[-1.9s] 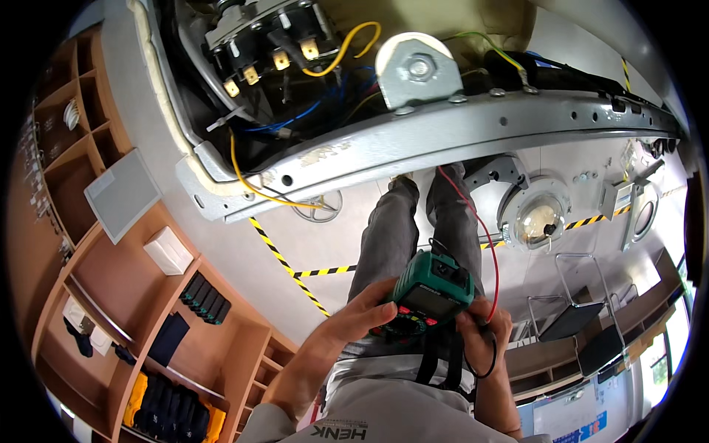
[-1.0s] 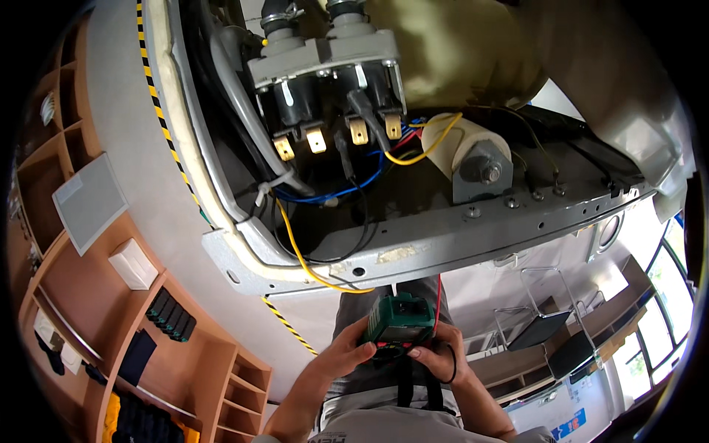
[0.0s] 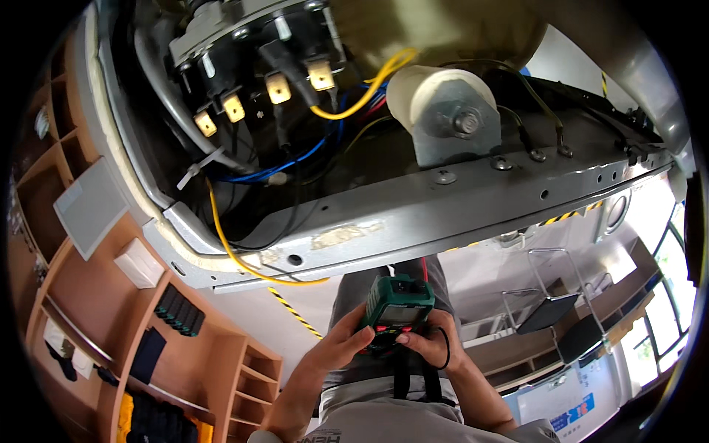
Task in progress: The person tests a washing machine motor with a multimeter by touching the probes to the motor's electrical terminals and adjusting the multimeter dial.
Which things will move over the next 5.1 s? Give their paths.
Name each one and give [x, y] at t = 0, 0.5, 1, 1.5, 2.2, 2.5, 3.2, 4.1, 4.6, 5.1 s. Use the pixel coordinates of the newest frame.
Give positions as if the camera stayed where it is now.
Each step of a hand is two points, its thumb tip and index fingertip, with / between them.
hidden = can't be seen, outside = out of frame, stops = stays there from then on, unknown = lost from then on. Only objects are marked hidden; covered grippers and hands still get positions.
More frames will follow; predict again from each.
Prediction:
green digital multimeter: [398, 310] [401, 306] [403, 306] [404, 303] [409, 300] [414, 295] [419, 289] [415, 293] [412, 294] [409, 298]
red test lead: [424, 269] [437, 248] [435, 233] [436, 228] [450, 242] [455, 243] [461, 245] [453, 248] [451, 246] [446, 239]
black test lead: [448, 352] [448, 346] [452, 350] [451, 348] [455, 346] [463, 342] [476, 339] [472, 342] stops
yellow wire with connector: [366, 97] [366, 97] [366, 97] [366, 97] [366, 97] [366, 97] [366, 97] [229, 128] [292, 203] [389, 197]
left hand: [369, 331]/[386, 300] [379, 321]/[384, 288] [371, 305]/[381, 288] [132, 194]/[94, 164] [195, 154]/[185, 36] [184, 152]/[179, 35] [166, 165]/[155, 21] [151, 136]/[137, 108] [231, 277]/[209, 259] [346, 299]/[290, 234]
right hand: [394, 338]/[398, 322] [400, 332]/[398, 318] [405, 330]/[404, 317] [402, 329]/[403, 316] [407, 328]/[408, 308] [413, 324]/[416, 309] [421, 319]/[423, 305] [414, 324]/[418, 306] stops

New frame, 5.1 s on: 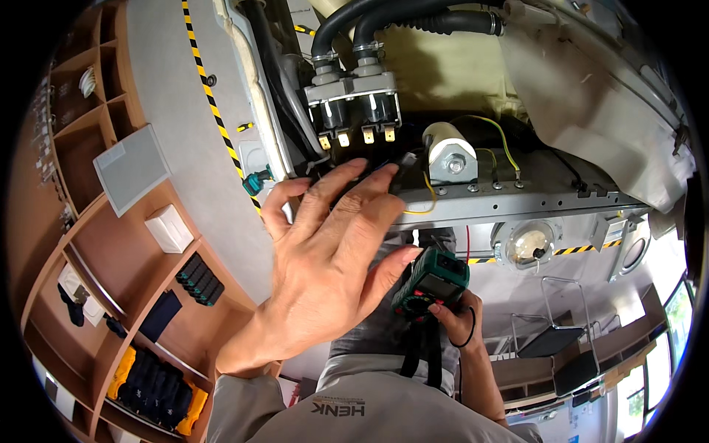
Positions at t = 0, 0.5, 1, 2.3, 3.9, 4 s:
green digital multimeter: [432, 284] [450, 283] [426, 274] [437, 292] [443, 279] [443, 279]
red test lead: [468, 241] [460, 239] [454, 227] [455, 245] [477, 246] [477, 246]
black test lead: [473, 328] [469, 329] [455, 334] [450, 333] [473, 320] [475, 321]
yellow wire with connector: [430, 202] [470, 194] [476, 188] [460, 184] [402, 142] [402, 142]
left hand: [407, 248]/[389, 205] [435, 254]/[431, 204] [460, 241]/[435, 192] [468, 224]/[448, 172] [340, 121]/[353, 40] [341, 121]/[355, 41]
right hand: [429, 306]/[436, 296] [426, 307]/[433, 298] [416, 314]/[423, 301] [416, 315]/[422, 302] [440, 300]/[444, 287] [441, 300]/[445, 286]

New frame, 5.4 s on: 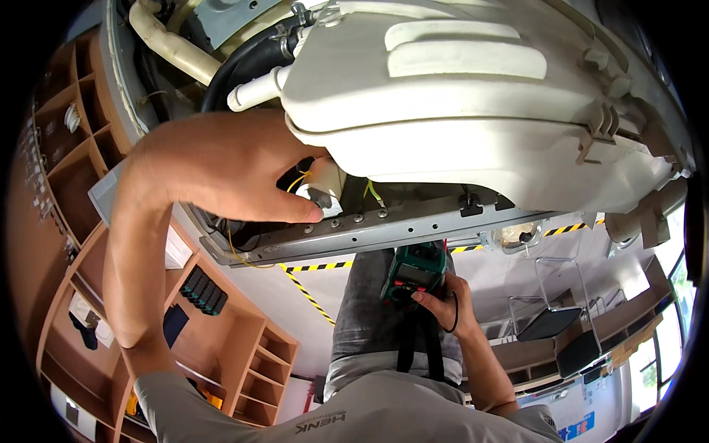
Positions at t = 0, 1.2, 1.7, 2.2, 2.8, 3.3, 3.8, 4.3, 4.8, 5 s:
green digital multimeter: [417, 272] [324, 296] [260, 307] [208, 335] [154, 390] [116, 383] [53, 272] [46, 247] [41, 236] [28, 224]
red test lead: [445, 248] [346, 256] [269, 285] [226, 313] [184, 346] [185, 335] [135, 278] [87, 242] [76, 213] [66, 199]
black test lead: [455, 313] [359, 332] [298, 352] [215, 336] [175, 364] [159, 369] [105, 281] [75, 244] [68, 220] [57, 207]
left hand: [308, 205]/[316, 163] [322, 313]/[327, 286] [246, 305]/[263, 295] [184, 322]/[217, 325] [135, 389]/[162, 380] [102, 373]/[114, 374] [45, 267]/[54, 265] [39, 241]/[50, 240] [33, 234]/[44, 230] [22, 222]/[31, 218]
right hand: [413, 296]/[418, 277] [328, 324]/[345, 315] [269, 335]/[290, 330] [228, 353]/[261, 350] [236, 389]/[229, 376] [210, 396]/[212, 379] [118, 314]/[133, 302] [99, 281]/[101, 272] [81, 254]/[84, 246] [68, 236]/[72, 227]

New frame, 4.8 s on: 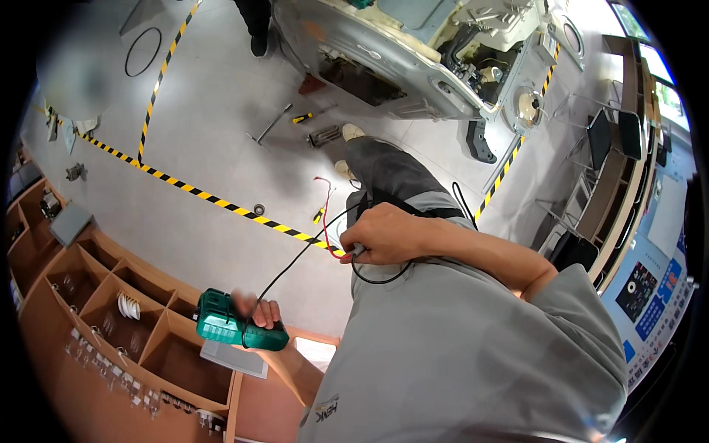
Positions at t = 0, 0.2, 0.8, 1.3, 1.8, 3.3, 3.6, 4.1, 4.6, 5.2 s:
green digital multimeter: [238, 323] [205, 315] [133, 303] [79, 296] [49, 252] [20, 244] [23, 240] [24, 239] hidden hidden
red test lead: [326, 219] [305, 208] [177, 192] [89, 228] [67, 174] hidden hidden hidden hidden hidden
black test lead: [306, 246] [282, 237] [161, 232] [86, 250] [62, 208] [32, 168] [33, 173] [32, 178] [27, 175] hidden
left hand: [219, 328]/[240, 313] [185, 319]/[208, 303] [122, 309]/[134, 292] [73, 298]/[77, 287] [44, 261]/[49, 246] unknown
right hand: [354, 261]/[352, 250] [325, 250]/[326, 238] [175, 244]/[179, 232] [93, 233]/[94, 224] [70, 177]/[67, 173] unknown

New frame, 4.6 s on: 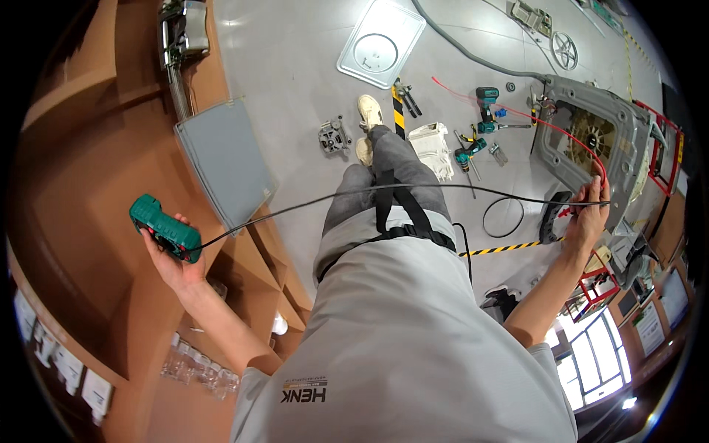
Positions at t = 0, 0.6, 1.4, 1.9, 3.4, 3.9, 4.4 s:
green digital multimeter: [165, 228] [126, 59] outside [212, 48] hidden hidden hidden
red test lead: [548, 125] [564, 91] [401, 119] [226, 144] [193, 131] [197, 162] [187, 194]
black test lead: [393, 186] [372, 97] [296, 14] [195, 100] [179, 92] outside outside
left hand: [141, 230]/[159, 213] [103, 49]/[132, 43] unknown
right hand: [599, 176]/[596, 164] [595, 135]/[592, 127] [372, 158]/[363, 155] [205, 131]/[215, 119] [182, 145]/[194, 142] [190, 152]/[195, 153] [177, 189]/[191, 196]

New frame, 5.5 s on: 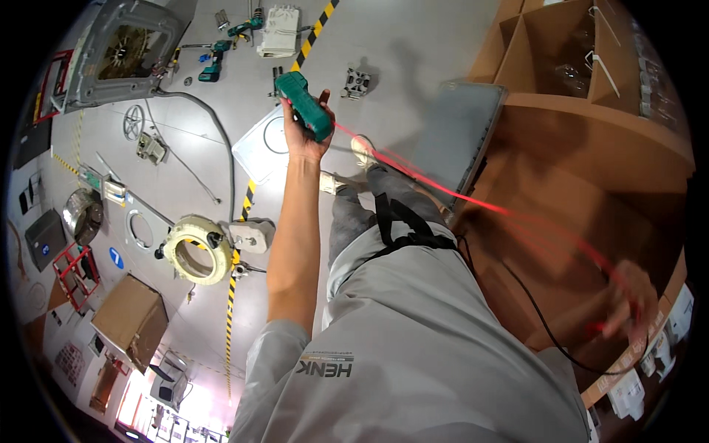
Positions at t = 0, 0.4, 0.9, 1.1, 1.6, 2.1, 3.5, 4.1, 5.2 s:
green digital multimeter: [305, 106] [304, 154] [368, 219] [365, 233] [256, 172] [254, 174] [239, 224] [242, 203] [246, 201]
red test lead: [510, 214] [410, 100] [358, 139] [340, 141] [356, 230] [383, 227] [358, 263] [359, 273] [318, 269]
black test lead: [554, 338] [404, 109] [352, 117] [333, 150] [335, 195] [380, 191] [375, 213] [337, 176] [308, 213]
left hand: [279, 100]/[315, 93] [269, 138]/[331, 146] [348, 228]/[374, 191] [347, 244]/[367, 199] [209, 171]/[263, 142] [236, 185]/[273, 147] [251, 263]/[243, 195] [233, 218]/[262, 172] [292, 250]/[255, 194]
right hand: [616, 320]/[618, 319] [431, 129]/[417, 130] [348, 126]/[348, 131] [344, 137]/[340, 132] [379, 200]/[375, 182] [372, 219]/[375, 200] [338, 248]/[357, 219] [337, 229]/[342, 204] [310, 262]/[328, 232]

